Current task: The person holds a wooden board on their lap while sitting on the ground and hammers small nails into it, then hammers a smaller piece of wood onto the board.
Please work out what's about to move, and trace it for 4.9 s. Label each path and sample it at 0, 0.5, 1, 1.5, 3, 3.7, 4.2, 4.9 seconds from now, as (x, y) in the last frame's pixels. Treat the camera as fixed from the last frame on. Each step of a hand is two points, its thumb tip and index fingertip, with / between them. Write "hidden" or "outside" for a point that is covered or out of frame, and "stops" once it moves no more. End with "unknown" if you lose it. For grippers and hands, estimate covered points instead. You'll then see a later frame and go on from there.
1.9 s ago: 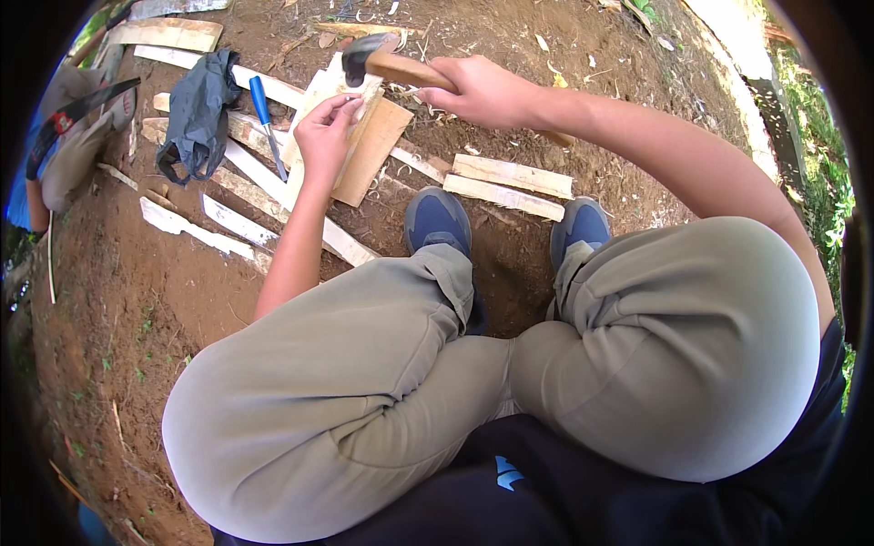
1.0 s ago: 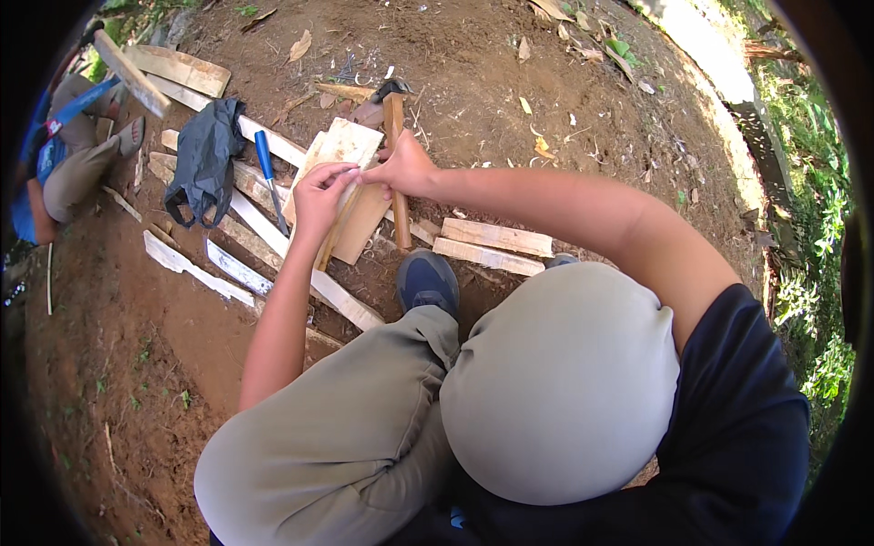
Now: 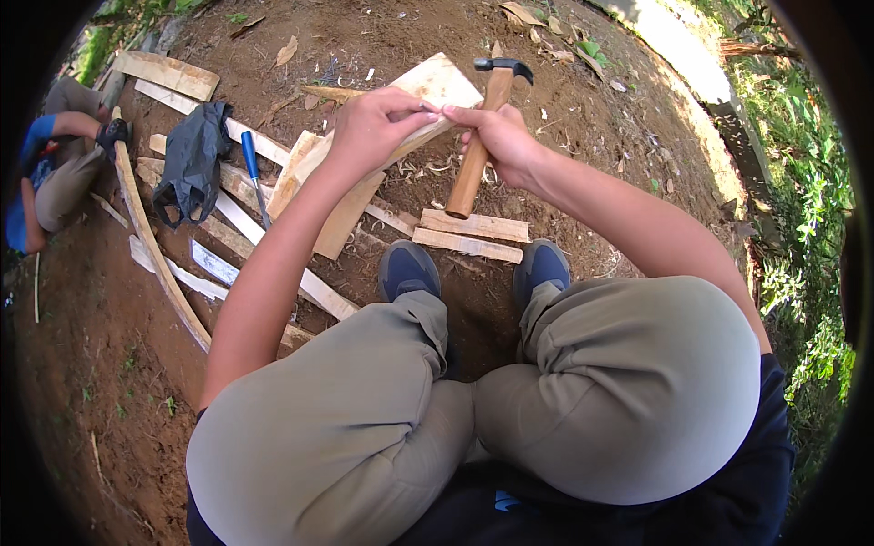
claw hammer with wooden handle: (488, 123) (534, 171) (567, 185) (529, 157) (518, 136) (511, 136) (512, 127) (490, 119)
pale wooden board: (403, 116) (460, 161) (462, 163) (455, 166) (458, 156) (452, 151) (450, 144) (249, 175)
short wooden strip: (418, 139) (432, 164) (446, 188) stops
small metal nail: (432, 112) (484, 165) (476, 153) (479, 154) (475, 160) (462, 143) (454, 146) (245, 163)
left hand: (428, 118)/(431, 109) (487, 171)/(487, 165) (484, 164)/(485, 162) (485, 168)/(485, 164) (479, 168)/(478, 162) (456, 156)/(456, 134) (430, 181)/(412, 124) (271, 195)/(248, 187)
right hand: (445, 107)/(455, 118) (499, 172)/(510, 176) (538, 184)/(558, 185) (498, 159)/(521, 150) (489, 156)/(502, 126) (486, 145)/(503, 137) (484, 143)/(500, 119) (476, 126)/(489, 117)

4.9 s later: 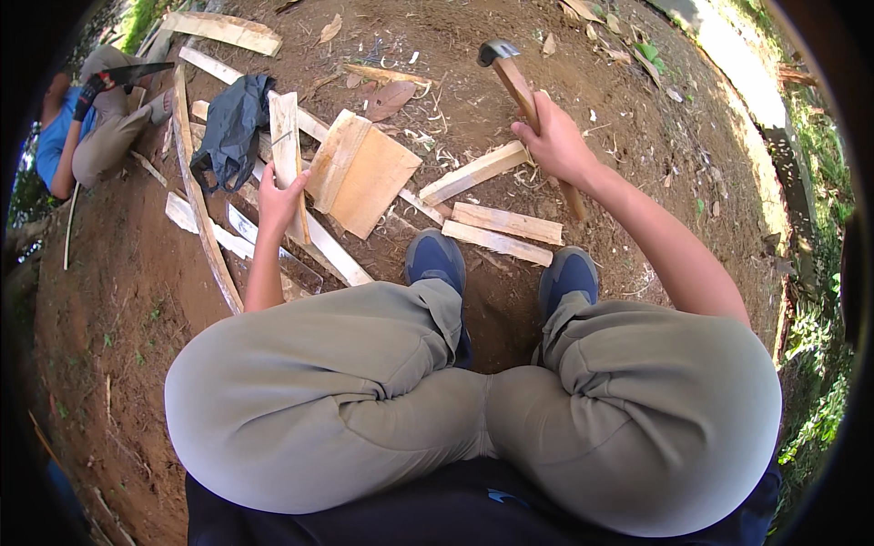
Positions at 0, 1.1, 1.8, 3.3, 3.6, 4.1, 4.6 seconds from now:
claw hammer with wooden handle: (531, 115) (420, 134) (525, 118) (460, 110) (503, 76) (476, 105) (535, 72)
pale wooden board: (285, 150) (278, 171) (374, 100) (291, 118) (325, 110) (331, 125) (347, 129)
wide tan wooden panel: (365, 175) (358, 175) (445, 135) (467, 164) stops
narrow wooden batten: (341, 162) (350, 162) (439, 116) (447, 133) (476, 102) (454, 122) (457, 131)
small metal nail: (283, 138) (273, 161) (385, 96) (286, 110) (324, 105) (329, 127) (347, 129)
left hand: (307, 171)/(285, 161) (297, 191)/(276, 178) (386, 139)/(342, 98) (326, 132)/(287, 121) (353, 133)/(312, 112) (355, 158)/(313, 128) (371, 164)/(328, 130)
right hand: (516, 121)/(531, 112) (401, 164)/(428, 134) (497, 139)/(529, 117) (482, 145)/(476, 101) (509, 115)/(522, 84) (478, 130)/(496, 106) (513, 105)/(527, 77)

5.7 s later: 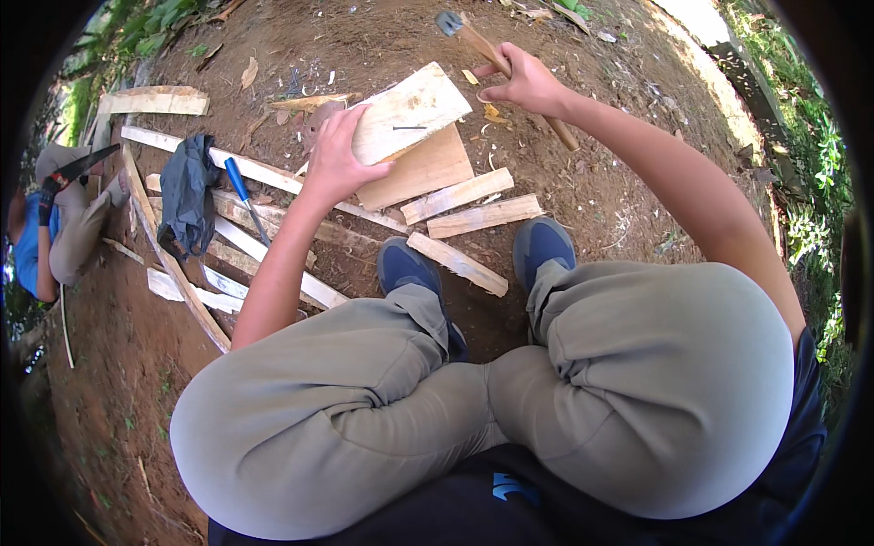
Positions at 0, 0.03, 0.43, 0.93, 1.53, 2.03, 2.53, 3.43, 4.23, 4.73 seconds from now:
claw hammer with wooden handle: (500, 66) (508, 66) (521, 131) (475, 165) (480, 134) (538, 83) (487, 123) (486, 111) stops
short wooden strip: (457, 195) (457, 195) (457, 195) (455, 195) (418, 162) (427, 158) (415, 160) (416, 145) stops
small metal nail: (408, 128) (412, 129) (421, 138) (410, 132) (422, 108) (440, 106) stops
right hand: (484, 93)/(490, 64) (491, 91)/(498, 63) (499, 170)/(513, 134) (496, 195)/(492, 160) (479, 154)/(489, 122) (493, 104)/(522, 89) (462, 159)/(478, 125) (456, 140)/(464, 107) (454, 139)/(462, 113) (450, 133)/(460, 109)

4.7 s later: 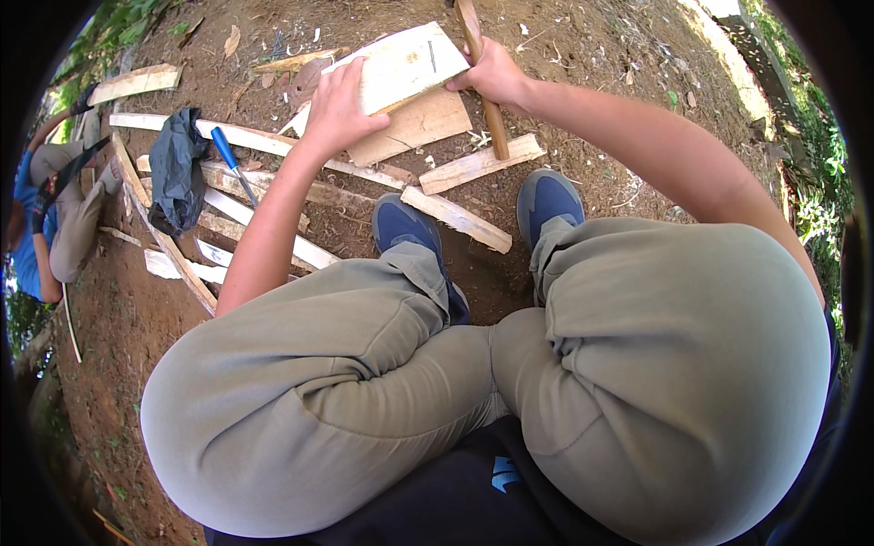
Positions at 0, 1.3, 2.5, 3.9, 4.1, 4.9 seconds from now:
claw hammer with wooden handle: (479, 61) (454, 36) (527, 40) (483, 73) stops
small metal nail: (432, 56) (429, 60) (418, 70) hidden hidden (423, 73)
left hand: (382, 115)/(360, 57) (390, 115)/(360, 57) (422, 72)/(420, 67) (427, 85)/(423, 75) (425, 85)/(418, 77) (420, 79)/(423, 73)
right hand: (446, 84)/(456, 59) (418, 56)/(446, 32) (469, 21)/(481, 9) (501, 91)/(499, 70) (498, 90)/(503, 77) (500, 84)/(496, 63)

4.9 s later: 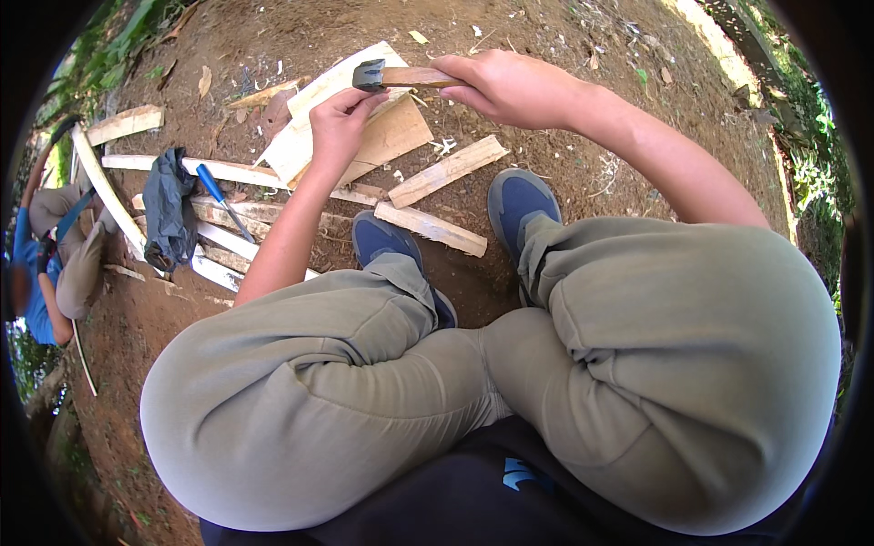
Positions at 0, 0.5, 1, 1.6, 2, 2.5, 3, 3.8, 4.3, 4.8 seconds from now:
claw hammer with wooden handle: (427, 78) (415, 78) (419, 77) (418, 83) (421, 92) (410, 88) (420, 90) (448, 61) (451, 86) (431, 87)
left hand: (378, 98)/(381, 91) (380, 100)/(382, 92) (381, 100)/(381, 94) (374, 99)/(375, 94) (375, 101)/(372, 93) (375, 107)/(372, 102) (382, 102)/(376, 94) (344, 115)/(311, 70) (359, 133)/(330, 78) (364, 112)/(345, 71)
right hand: (444, 92)/(441, 73) (435, 98)/(434, 75) (439, 99)/(437, 74) (439, 105)/(437, 83) (442, 109)/(445, 91) (433, 112)/(441, 93) (441, 110)/(450, 92) (457, 83)/(464, 66) (460, 102)/(468, 86) (443, 106)/(445, 85)

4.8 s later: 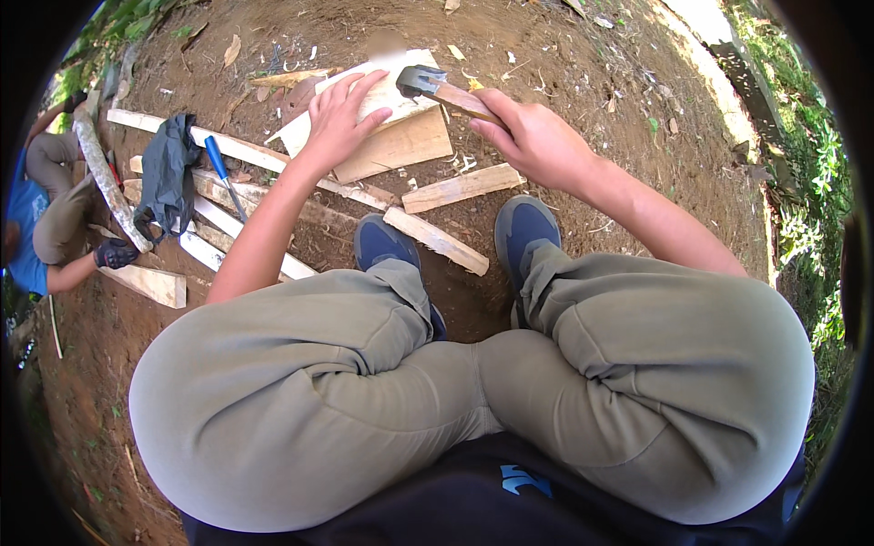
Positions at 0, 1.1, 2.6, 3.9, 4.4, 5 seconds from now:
claw hammer with wooden handle: (470, 104) (499, 91) (515, 105) (515, 67) (511, 62) (489, 46)
left hand: (391, 115)/(380, 70) (397, 108)/(377, 66) (399, 112)/(377, 74) (356, 108)/(349, 99) (229, 162)/(229, 159) (335, 96)/(343, 87)
right hand: (479, 125)/(483, 104) (501, 113)/(503, 94) (515, 134)/(514, 107) (502, 85)/(516, 89) (503, 80)/(515, 82) (475, 63)/(490, 70)

